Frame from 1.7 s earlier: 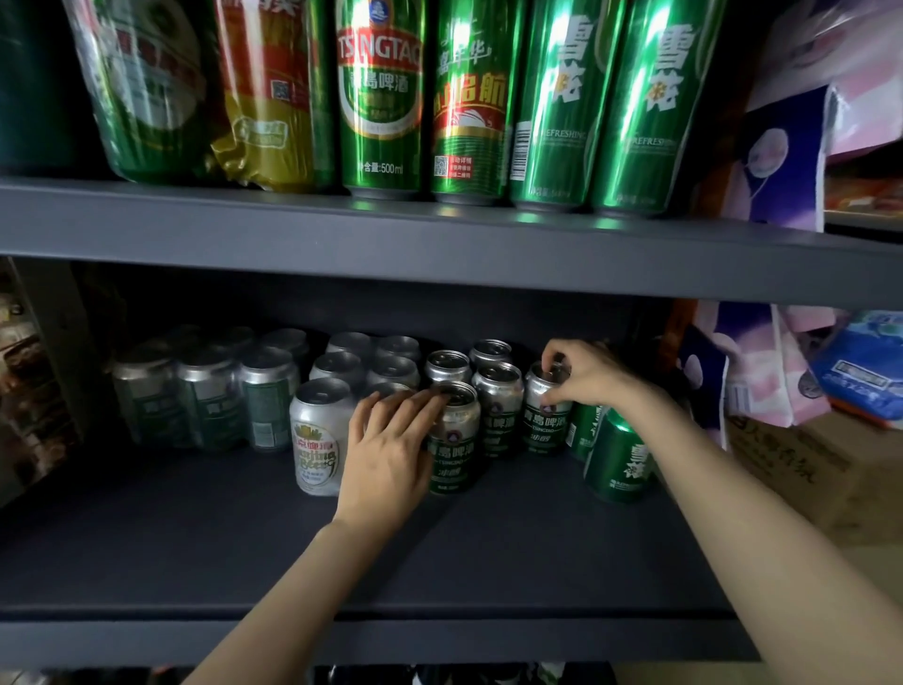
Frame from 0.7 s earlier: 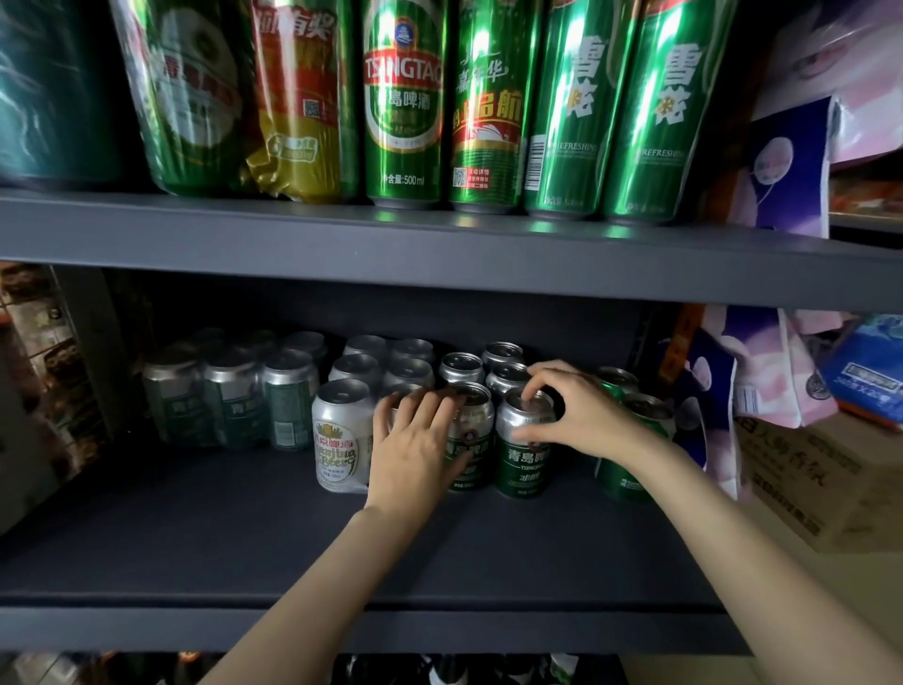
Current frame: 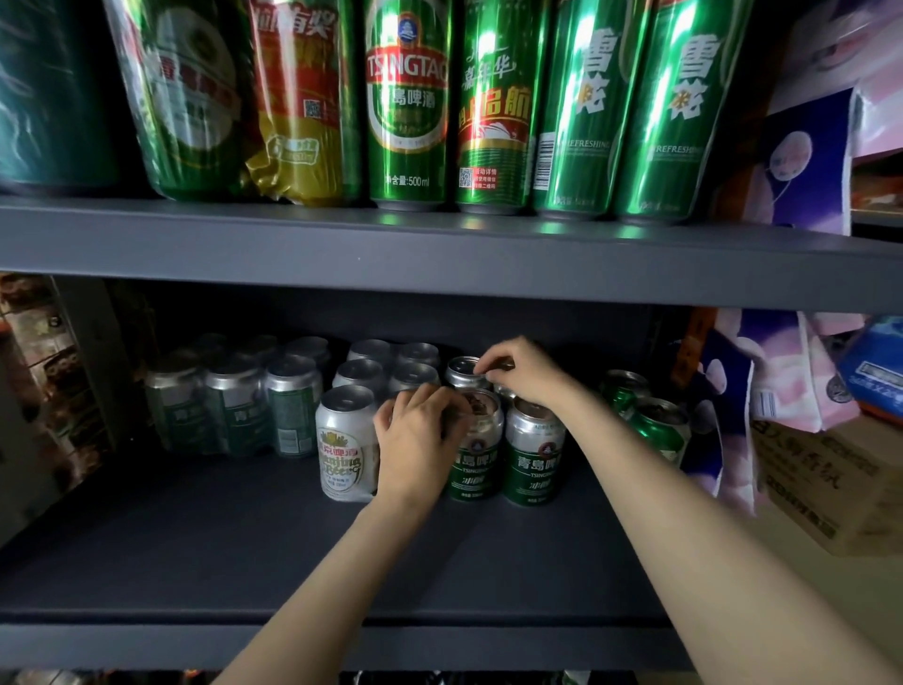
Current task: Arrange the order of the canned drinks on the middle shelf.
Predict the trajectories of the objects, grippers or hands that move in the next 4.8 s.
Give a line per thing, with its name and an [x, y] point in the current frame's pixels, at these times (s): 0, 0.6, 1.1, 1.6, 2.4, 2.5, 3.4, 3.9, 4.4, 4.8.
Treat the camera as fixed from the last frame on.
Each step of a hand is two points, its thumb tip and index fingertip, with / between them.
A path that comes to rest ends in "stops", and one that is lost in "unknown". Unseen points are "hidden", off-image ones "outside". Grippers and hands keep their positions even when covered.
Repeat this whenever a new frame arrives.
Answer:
green Snow beer can: [656, 435] [656, 435] [656, 435] [656, 435] [656, 435] [656, 435] [620, 462] [595, 453] stops
green Snow beer can: [622, 394] [622, 394] [622, 394] [622, 394] [622, 394] [622, 394] [622, 394] [617, 407] [576, 394] [580, 392]
left hand: [465, 405]/[462, 398] [467, 412]/[465, 412] [474, 416]/[465, 413] [493, 459]/[459, 417] [500, 459]/[467, 392] [490, 476]/[472, 393] [472, 485]/[461, 401] stops
right hand: [487, 376]/[475, 376] [470, 382]/[468, 379] [472, 384]/[468, 385] [534, 463]/[524, 399] [532, 465]/[535, 389] [530, 467]/[523, 390] [610, 466]/[606, 406] [616, 379]/[598, 380] [591, 352]/[563, 368] [588, 361]/[563, 376]

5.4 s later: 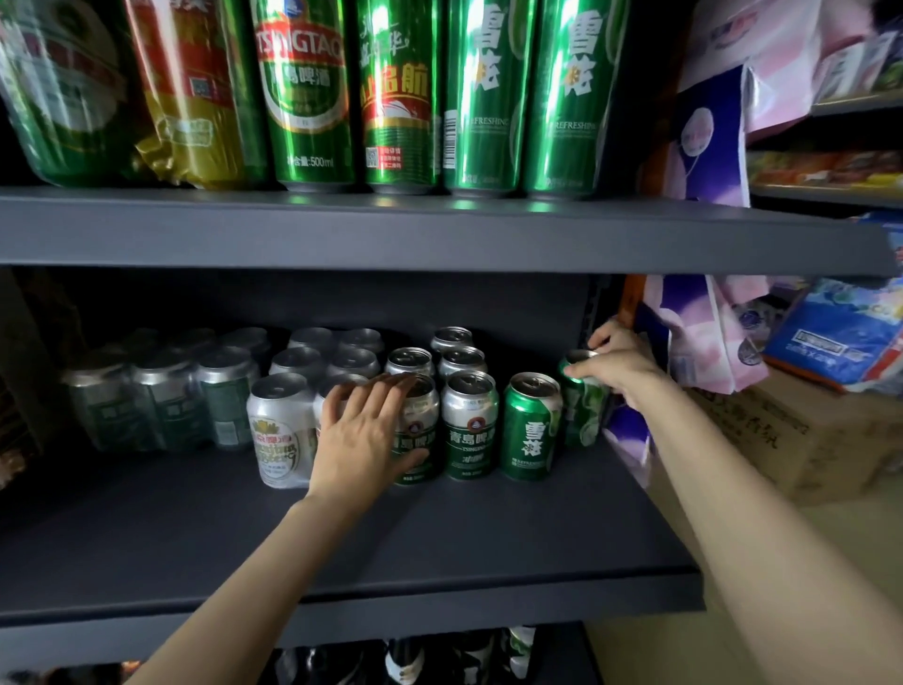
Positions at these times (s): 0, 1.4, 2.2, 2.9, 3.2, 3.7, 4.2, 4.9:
green Snow beer can: [581, 401] [584, 429] [578, 425] stops
shrink-wrapped six-pack of green cans: [169, 391] [169, 391] [169, 391] [169, 391] [169, 391] [150, 401] [128, 417] [104, 422]
left hand: [418, 452]/[398, 379] [451, 497]/[469, 451] [271, 478]/[230, 447] [231, 466]/[218, 434] [109, 455]/[64, 414] [113, 425]/[75, 384] [130, 459]/[74, 402] [82, 460]/[38, 414]
right hand: [562, 371]/[586, 347] [550, 446]/[625, 376] [352, 459]/[361, 375] [279, 435]/[292, 369] [207, 397]/[214, 341] [178, 397]/[185, 372] [176, 390]/[187, 373] [97, 419]/[121, 371]

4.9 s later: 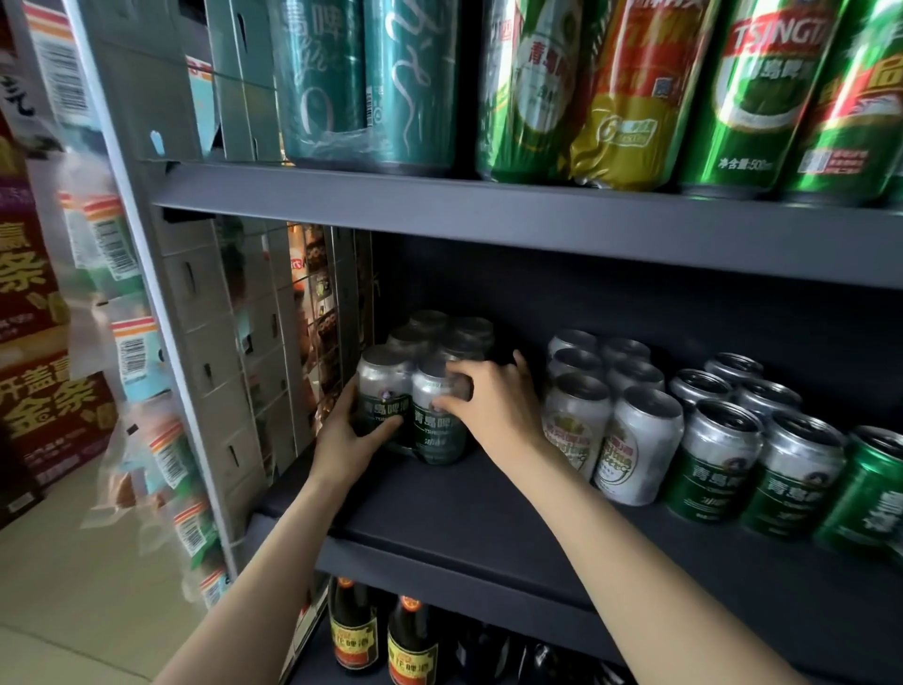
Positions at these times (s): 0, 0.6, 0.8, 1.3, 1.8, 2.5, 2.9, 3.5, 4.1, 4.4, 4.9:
shrink-wrapped six-pack of white cans: [610, 419] [601, 418] [602, 418] [568, 417] [541, 403] stops
left hand: [401, 417]/[370, 370] [468, 441]/[450, 395] [565, 455]/[541, 390] [561, 443]/[517, 376] [523, 424]/[483, 362] [585, 489]/[606, 423] [732, 512]/[667, 426] [728, 495]/[672, 413] [716, 509]/[667, 418] [718, 508]/[672, 415] [700, 521]/[641, 447]
right hand: [437, 387]/[448, 347] [621, 436]/[634, 377] [619, 451]/[629, 371] [580, 450]/[590, 368] [554, 431]/[563, 357] [713, 460]/[726, 382] [796, 478]/[803, 397] [771, 436]/[776, 386] [757, 427]/[755, 396] [784, 467]/[771, 403] outside

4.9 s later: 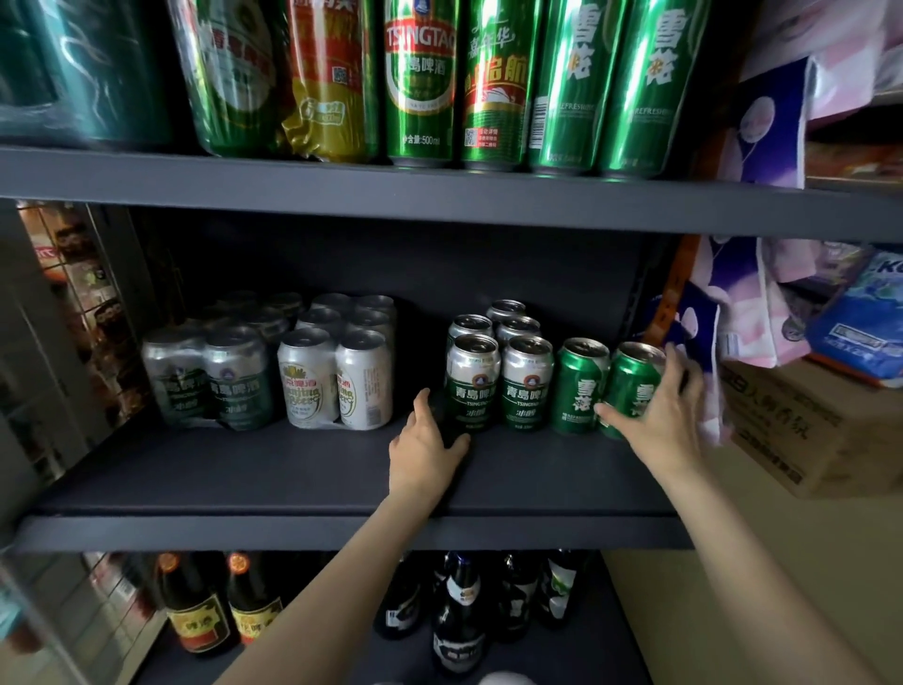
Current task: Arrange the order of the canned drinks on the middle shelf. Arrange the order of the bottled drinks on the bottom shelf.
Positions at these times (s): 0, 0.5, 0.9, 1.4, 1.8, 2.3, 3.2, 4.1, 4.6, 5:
green and silver Tsingtao can: [506, 311] [507, 312] [497, 315] [463, 311] [454, 316] [458, 310] [458, 310] [458, 310] hidden hidden
green Snow beer can: [629, 388] [637, 368] [637, 368] [637, 368] [637, 368] [637, 368] [627, 383] [640, 387] stops
left hand: [467, 431]/[424, 383] [485, 421]/[442, 358] [486, 417]/[449, 351] [490, 414]/[452, 348] [493, 417]/[453, 350] [485, 422]/[445, 354] [461, 426]/[424, 373] [453, 428]/[439, 376] [453, 635]/[473, 607] [396, 629]/[381, 583]
right hand: [595, 407]/[664, 347] [492, 314]/[502, 291] [486, 311]/[497, 303] [454, 313]/[459, 304] [440, 314]/[445, 307] [511, 392]/[503, 333] [584, 411]/[607, 343] [514, 407]/[518, 365] [553, 645]/[566, 615] [441, 660]/[481, 593]

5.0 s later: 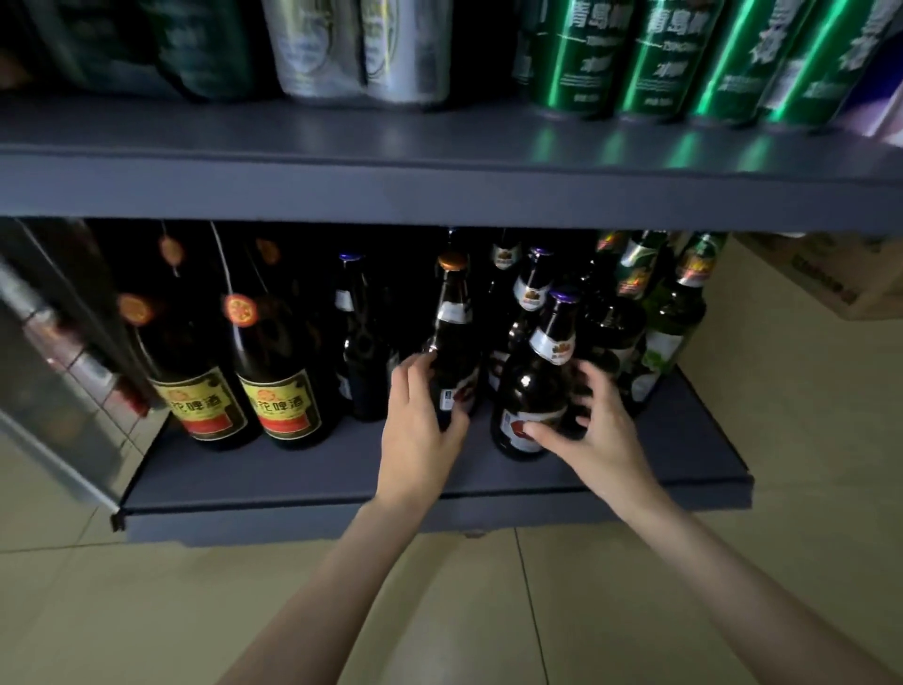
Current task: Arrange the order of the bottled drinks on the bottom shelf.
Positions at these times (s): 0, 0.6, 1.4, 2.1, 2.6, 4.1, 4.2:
brown beer bottle with yellow label: [271, 367] [271, 367] [271, 367] [287, 360] [287, 352] [398, 379] [398, 380]
brown beer bottle with yellow label: [279, 282] [279, 282] hidden hidden hidden [286, 301] [289, 299]
left hand: [462, 396]/[437, 348] [296, 411]/[269, 383] [274, 394]/[230, 361] [244, 424]/[178, 379] [243, 423]/[178, 381] [324, 355]/[260, 328] [326, 352]/[265, 326]
right hand: [521, 428]/[564, 360] [371, 410]/[398, 343] [331, 332]/[364, 285] [258, 425]/[314, 370] [253, 414]/[315, 369] [351, 428]/[413, 379] [350, 427]/[413, 378]

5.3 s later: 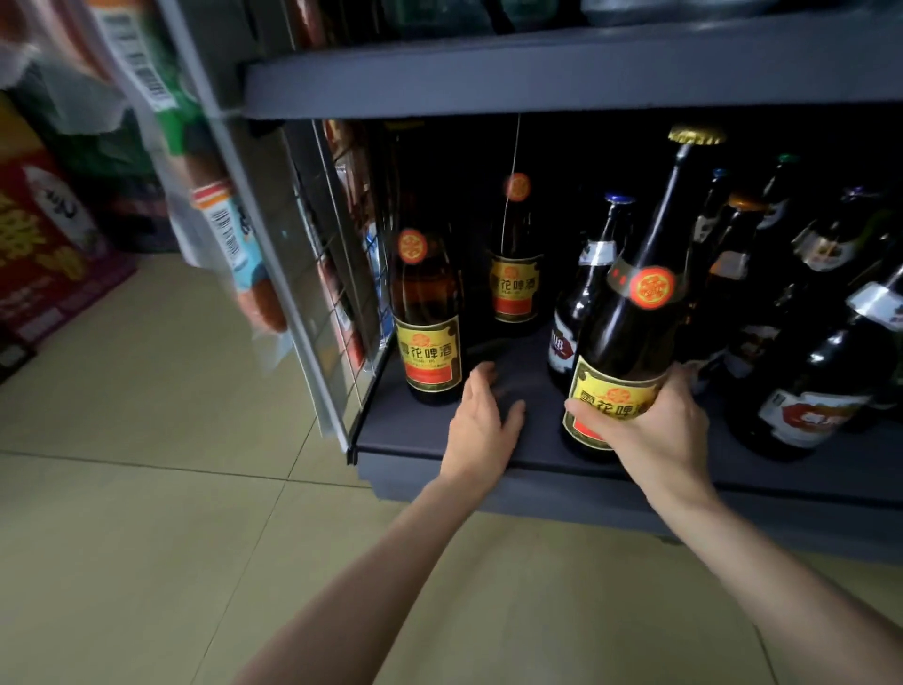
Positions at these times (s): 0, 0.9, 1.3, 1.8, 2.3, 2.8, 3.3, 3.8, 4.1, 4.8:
brown beer bottle with yellow label: [425, 314] [423, 312] [423, 314] [483, 350] [591, 351] [591, 338] [591, 335] [524, 356] [442, 347] [416, 311]
brown beer bottle with yellow label: [628, 350] [500, 305] [502, 294] stops
brown beer bottle with yellow label: [435, 253] [435, 253] [435, 253] [435, 253] [429, 268] [437, 257] [444, 246] [423, 239] stops
left hand: [520, 399]/[494, 363] [456, 363]/[396, 311] [462, 364]/[408, 312] [527, 436]/[467, 362] [458, 341]/[397, 313] [461, 325]/[407, 294] [465, 316]/[411, 289] [413, 387]/[395, 346] [393, 387]/[382, 354] [457, 383]/[401, 336]
right hand: [567, 406]/[629, 366] [472, 349]/[535, 315] [492, 372]/[512, 356] [440, 379]/[503, 296] [547, 360]/[605, 290] [547, 346]/[602, 283] [548, 349]/[605, 282] [484, 374]/[536, 301] [405, 354]/[462, 282] [508, 377]/[555, 338]

